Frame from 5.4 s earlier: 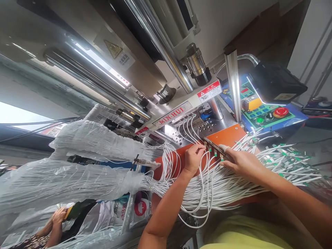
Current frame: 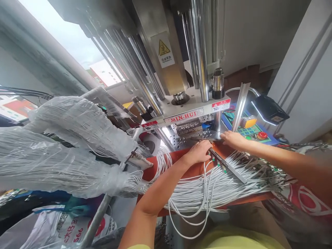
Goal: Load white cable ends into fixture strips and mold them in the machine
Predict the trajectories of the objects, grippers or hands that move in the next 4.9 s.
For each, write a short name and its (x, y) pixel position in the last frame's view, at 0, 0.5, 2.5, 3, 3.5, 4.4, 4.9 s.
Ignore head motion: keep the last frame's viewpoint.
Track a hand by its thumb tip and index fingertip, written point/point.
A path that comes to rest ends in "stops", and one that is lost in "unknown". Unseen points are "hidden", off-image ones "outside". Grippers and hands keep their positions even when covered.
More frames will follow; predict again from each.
dark metal fixture strip: (226, 166) (219, 158) (187, 125) (184, 126) (190, 125) (191, 123) (192, 123)
small bunch of white cables: (205, 194) (206, 192) (191, 150) stops
left hand: (210, 156)/(213, 150) (210, 156)/(213, 150) (180, 125)/(181, 122) (177, 132)/(184, 128) (178, 134)/(184, 125) (188, 129)/(191, 127) (189, 129)/(191, 128)
right hand: (224, 142)/(223, 139) (226, 172)/(220, 159) (194, 123)/(194, 123) (192, 128)/(188, 129) (198, 125)/(190, 122) unknown

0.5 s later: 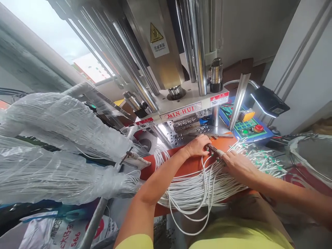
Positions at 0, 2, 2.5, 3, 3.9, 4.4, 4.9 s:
dark metal fixture strip: (218, 154) (185, 122) (181, 122) (187, 121) (189, 119) stops
small bunch of white cables: (206, 188) (189, 147) (188, 146) (189, 148) stops
left hand: (209, 152)/(212, 146) (177, 122)/(178, 119) (175, 129)/(181, 124) (175, 131)/(181, 122) (185, 125)/(188, 123) stops
right hand: (226, 167)/(219, 154) (191, 119)/(191, 119) (189, 124)/(185, 125) (196, 120)/(188, 118) unknown

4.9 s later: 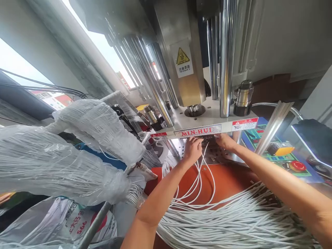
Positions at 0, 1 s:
left hand: (201, 145)/(204, 142) (205, 139)/(206, 142)

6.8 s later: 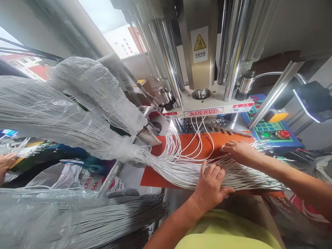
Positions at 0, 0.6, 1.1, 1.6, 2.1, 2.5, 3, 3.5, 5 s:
dark metal fixture strip: (231, 132) (231, 132) (231, 132) (231, 132) (231, 132) (231, 132) (231, 132) (231, 132) (223, 135)
small bunch of white cables: hidden hidden (221, 150) (227, 150) (222, 182) (224, 187) (226, 185) (226, 181) (217, 174)
left hand: (234, 191)/(227, 169) (224, 174)/(221, 160) (226, 159)/(221, 144) (230, 150)/(227, 150) (234, 193)/(228, 188) (243, 165)/(243, 170) (238, 156)/(242, 165) (230, 148)/(234, 149) (230, 149)/(225, 150)
right hand: (229, 152)/(223, 149) (233, 146)/(224, 144) unknown

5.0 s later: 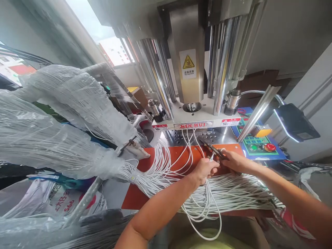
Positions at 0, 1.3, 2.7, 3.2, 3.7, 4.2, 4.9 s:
left hand: (221, 165)/(216, 167) (221, 165)/(215, 165) (218, 159)/(213, 162) (217, 158)/(211, 159) (207, 146)/(209, 152) (208, 148)/(203, 145) (208, 155)/(209, 157)
right hand: (225, 162)/(221, 160) (222, 163)/(217, 155) (216, 166)/(220, 160) stops

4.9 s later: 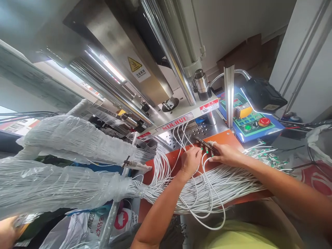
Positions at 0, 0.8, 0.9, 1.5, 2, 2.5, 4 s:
left hand: (201, 151)/(203, 153) (201, 151)/(204, 154) (200, 151)/(204, 154) (200, 150)/(203, 151) (191, 146)/(192, 140) (191, 145)/(193, 144) (196, 146)/(199, 147)

